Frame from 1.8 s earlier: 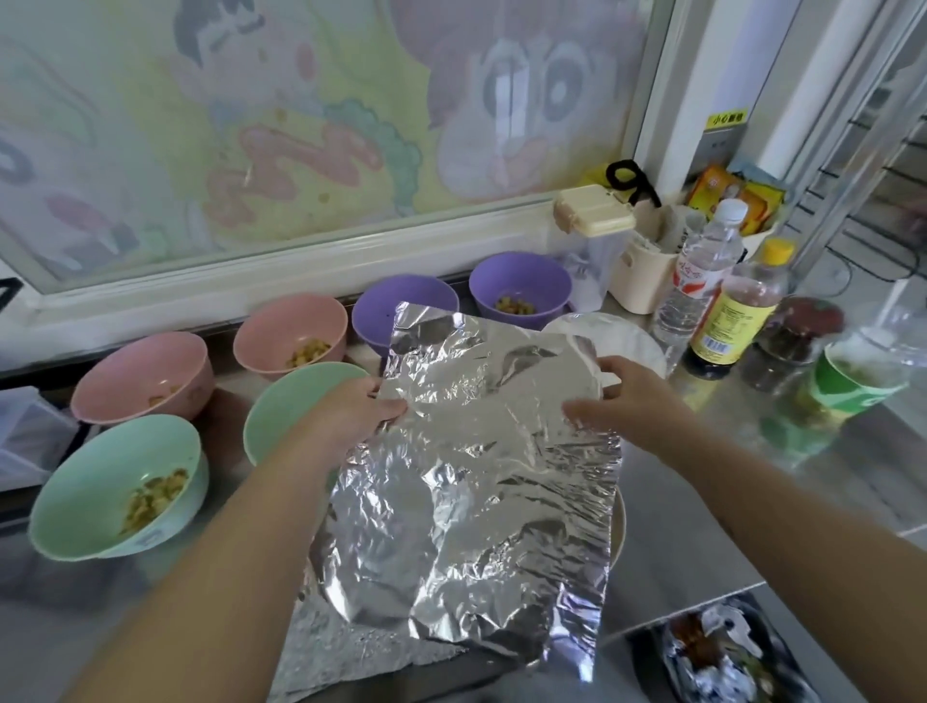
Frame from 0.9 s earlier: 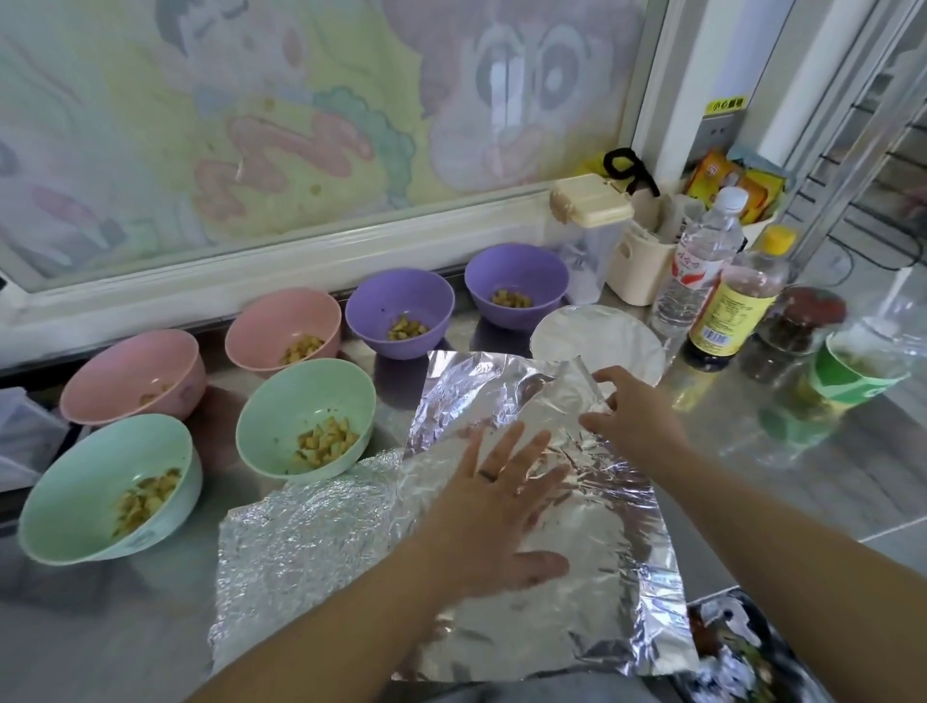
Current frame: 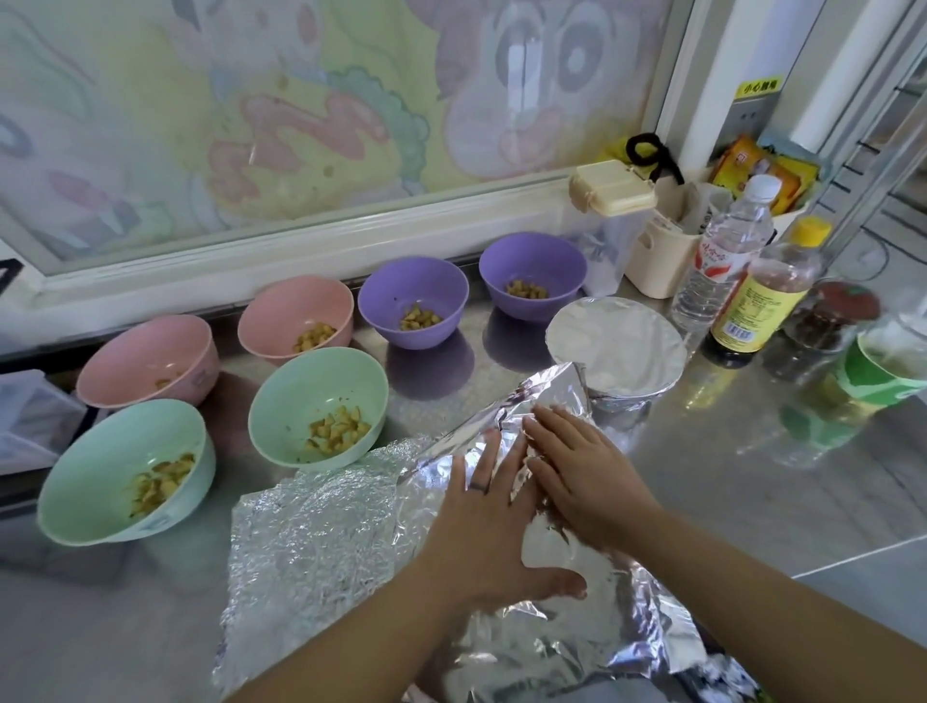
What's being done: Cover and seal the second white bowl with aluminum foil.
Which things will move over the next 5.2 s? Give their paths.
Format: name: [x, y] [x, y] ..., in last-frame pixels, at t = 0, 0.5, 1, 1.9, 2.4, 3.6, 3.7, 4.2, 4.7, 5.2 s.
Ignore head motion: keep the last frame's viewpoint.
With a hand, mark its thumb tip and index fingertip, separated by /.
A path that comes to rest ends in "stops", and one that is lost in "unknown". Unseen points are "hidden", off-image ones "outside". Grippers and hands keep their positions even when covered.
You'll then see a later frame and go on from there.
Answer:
aluminum foil sheet: [550, 551] [535, 558] [528, 553] [521, 542] [516, 544] [520, 544] [520, 542] [554, 545] [557, 539] [556, 534]
left hand: [582, 584]/[542, 456] [501, 495]/[512, 463] [494, 471]/[487, 420] [495, 449]/[498, 403] [489, 433]/[497, 417] [483, 435]/[492, 454] [487, 433]/[497, 448] [540, 424]/[538, 454] [539, 421]/[549, 454] [549, 415]/[552, 436]
right hand: [533, 458]/[525, 421] [518, 469]/[517, 430] [516, 473]/[516, 430] [516, 450]/[510, 417] [511, 451]/[515, 424] [505, 427]/[518, 442] [507, 428]/[518, 443] [578, 427]/[575, 439] [584, 425]/[597, 457] [597, 428]/[606, 465]

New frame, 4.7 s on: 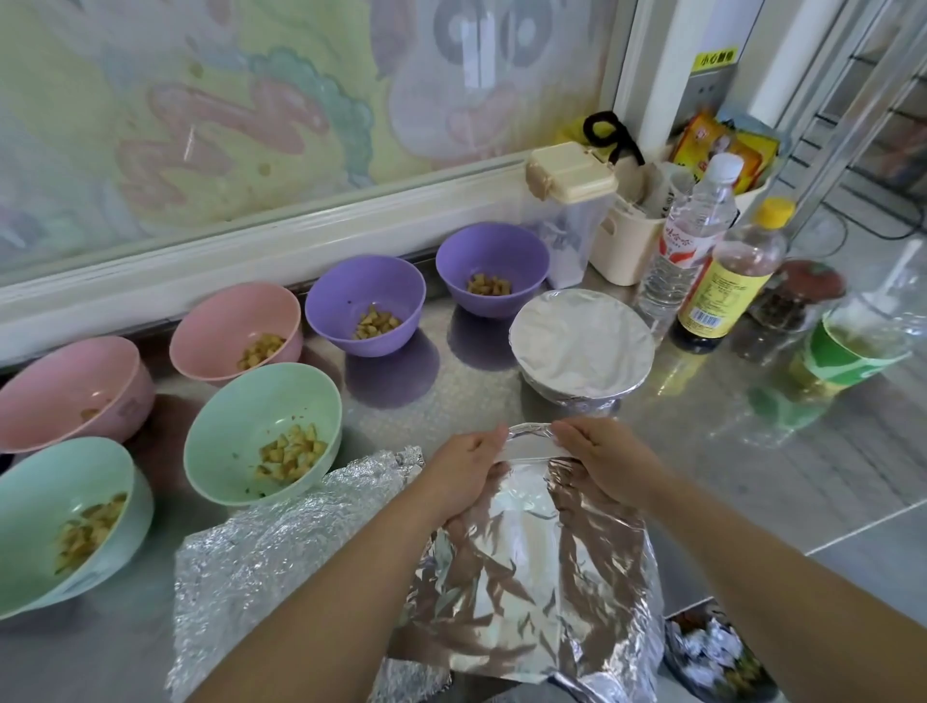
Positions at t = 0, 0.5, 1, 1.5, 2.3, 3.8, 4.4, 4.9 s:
aluminum foil sheet: [533, 554] [532, 548] [532, 575] [540, 558] [540, 539] [553, 534] [556, 544] [538, 511]
white bowl: hidden hidden hidden [532, 535] [542, 521] [552, 519] [553, 536] [538, 511]
left hand: [508, 429]/[520, 463] [517, 422]/[523, 443] [586, 509]/[509, 435] [509, 484]/[470, 438] [494, 441]/[506, 424] [504, 513]/[465, 471] [504, 523]/[473, 482] [496, 488]/[471, 458]
right hand: [555, 429]/[569, 463] [569, 431]/[579, 469] [534, 425]/[523, 419] [537, 434]/[552, 459] [584, 443]/[587, 472] [485, 461]/[482, 435] [449, 442]/[491, 469] [496, 506]/[519, 415]

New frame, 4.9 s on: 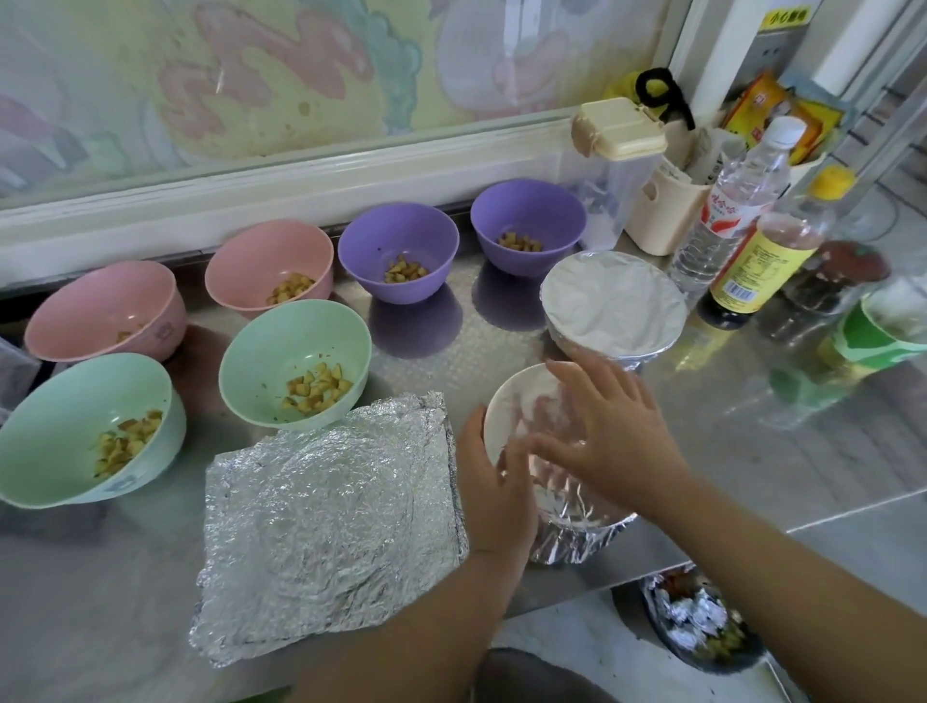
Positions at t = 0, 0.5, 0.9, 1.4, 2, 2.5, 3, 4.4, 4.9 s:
aluminum foil sheet: [558, 457] [560, 439] [562, 424] [552, 429] [552, 442] [551, 442] [551, 438] stops
white bowl: [558, 457] [564, 443] [565, 427] [554, 429] [552, 439] [554, 439] [551, 438] stops
left hand: [517, 432]/[495, 403] [500, 434]/[486, 403] [484, 404]/[489, 381] [483, 423]/[461, 396] [467, 402]/[477, 376] [475, 386]/[487, 362] [457, 441]/[473, 455] [476, 457]/[472, 456] [488, 469]/[497, 461]
right hand: [520, 444]/[544, 367] [522, 524]/[546, 422] [504, 498]/[546, 394] [528, 408]/[538, 350] [505, 388]/[503, 342] [506, 389]/[526, 338] [474, 469]/[470, 362] [481, 479]/[478, 356] [475, 482]/[477, 356]

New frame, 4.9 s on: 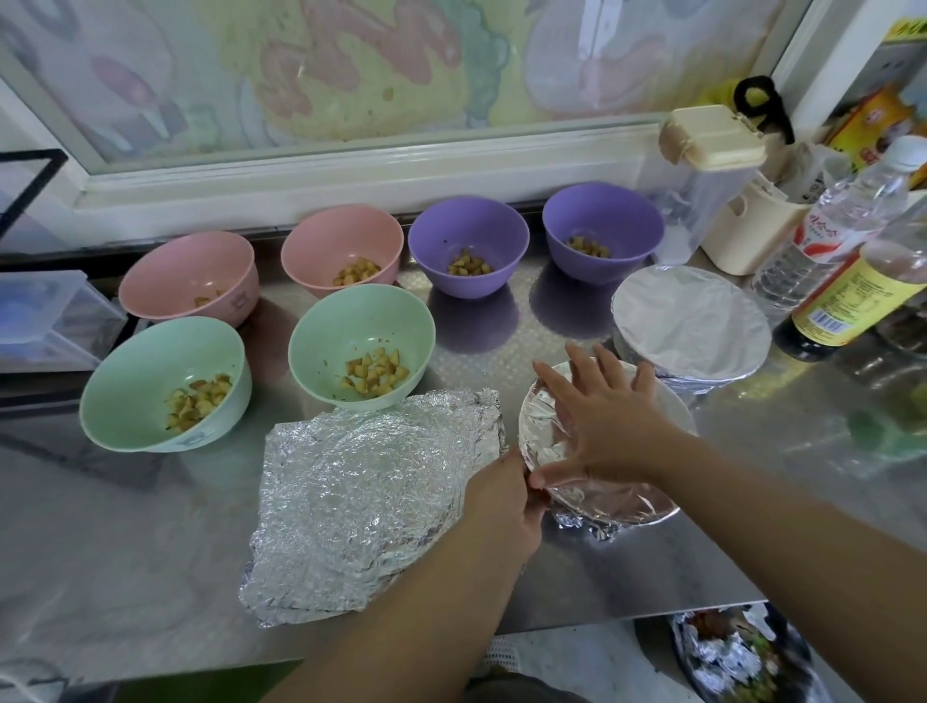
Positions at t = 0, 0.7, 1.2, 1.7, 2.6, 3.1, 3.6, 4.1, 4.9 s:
left hand: [538, 473]/[548, 466] [519, 406]/[575, 398] [520, 367]/[582, 389] [545, 351]/[595, 395] [512, 465]/[522, 467] [496, 479]/[510, 460] [498, 463]/[498, 459] [504, 440]/[512, 424] [515, 450]/[516, 423]
right hand: [528, 485]/[538, 358] [530, 483]/[539, 358] [528, 480]/[539, 358] [510, 469]/[555, 357] [505, 473]/[531, 356] [509, 475]/[533, 355] [531, 484]/[537, 354] stops

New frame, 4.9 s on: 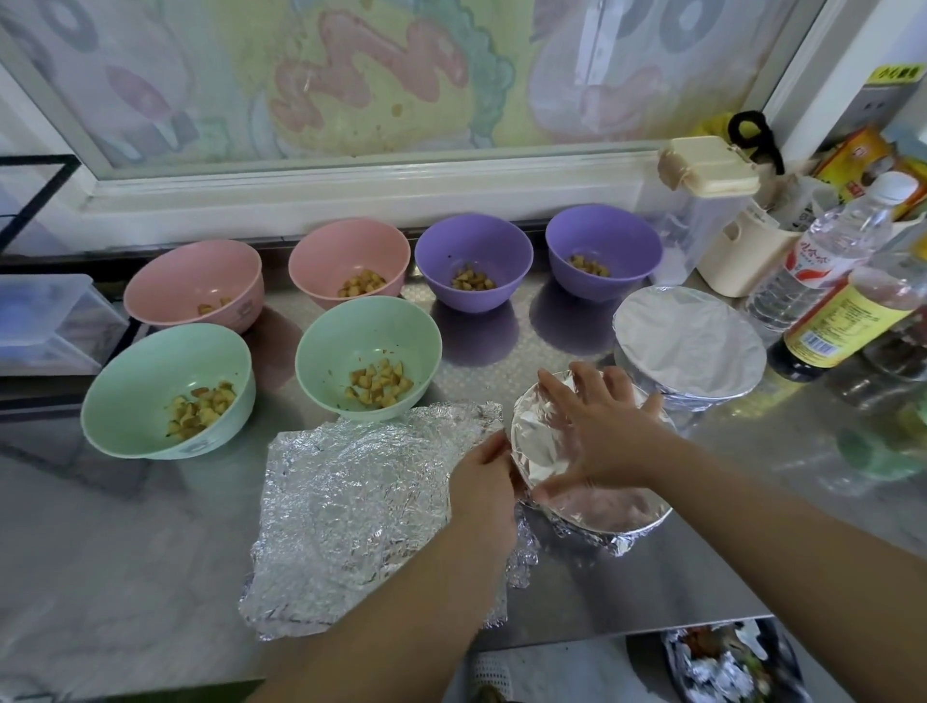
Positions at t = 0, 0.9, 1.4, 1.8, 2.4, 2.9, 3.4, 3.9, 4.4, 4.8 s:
left hand: [518, 463]/[519, 436] [548, 357]/[582, 414] [564, 345]/[573, 419] [552, 334]/[581, 404] [505, 463]/[518, 450] [504, 472]/[512, 476] [500, 478]/[508, 473] [484, 503]/[502, 477] [486, 489]/[492, 480] [503, 464]/[513, 456]
right hand: [533, 502]/[543, 370] [530, 505]/[543, 370] [529, 503]/[544, 369] [519, 497]/[549, 367] [502, 470]/[540, 361] [508, 484]/[535, 368] [513, 493]/[534, 371] stops

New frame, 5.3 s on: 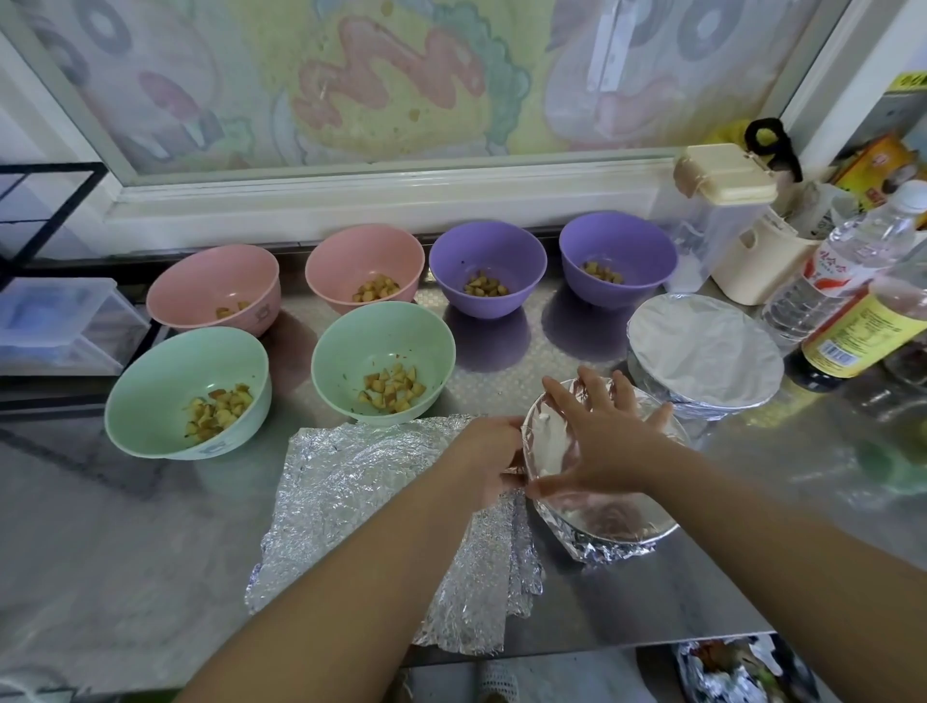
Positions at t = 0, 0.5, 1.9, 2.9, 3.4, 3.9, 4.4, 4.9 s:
left hand: [527, 453]/[552, 435] [539, 399]/[569, 426] [533, 361]/[588, 408] [491, 451]/[504, 449] [527, 512]/[536, 507] [542, 532]/[534, 508] [529, 515]/[522, 493] [522, 450]/[543, 464]
right hand: [523, 501]/[548, 377] [525, 499]/[546, 377] [522, 501]/[546, 376] [510, 478]/[551, 357] [519, 509]/[533, 381] stops

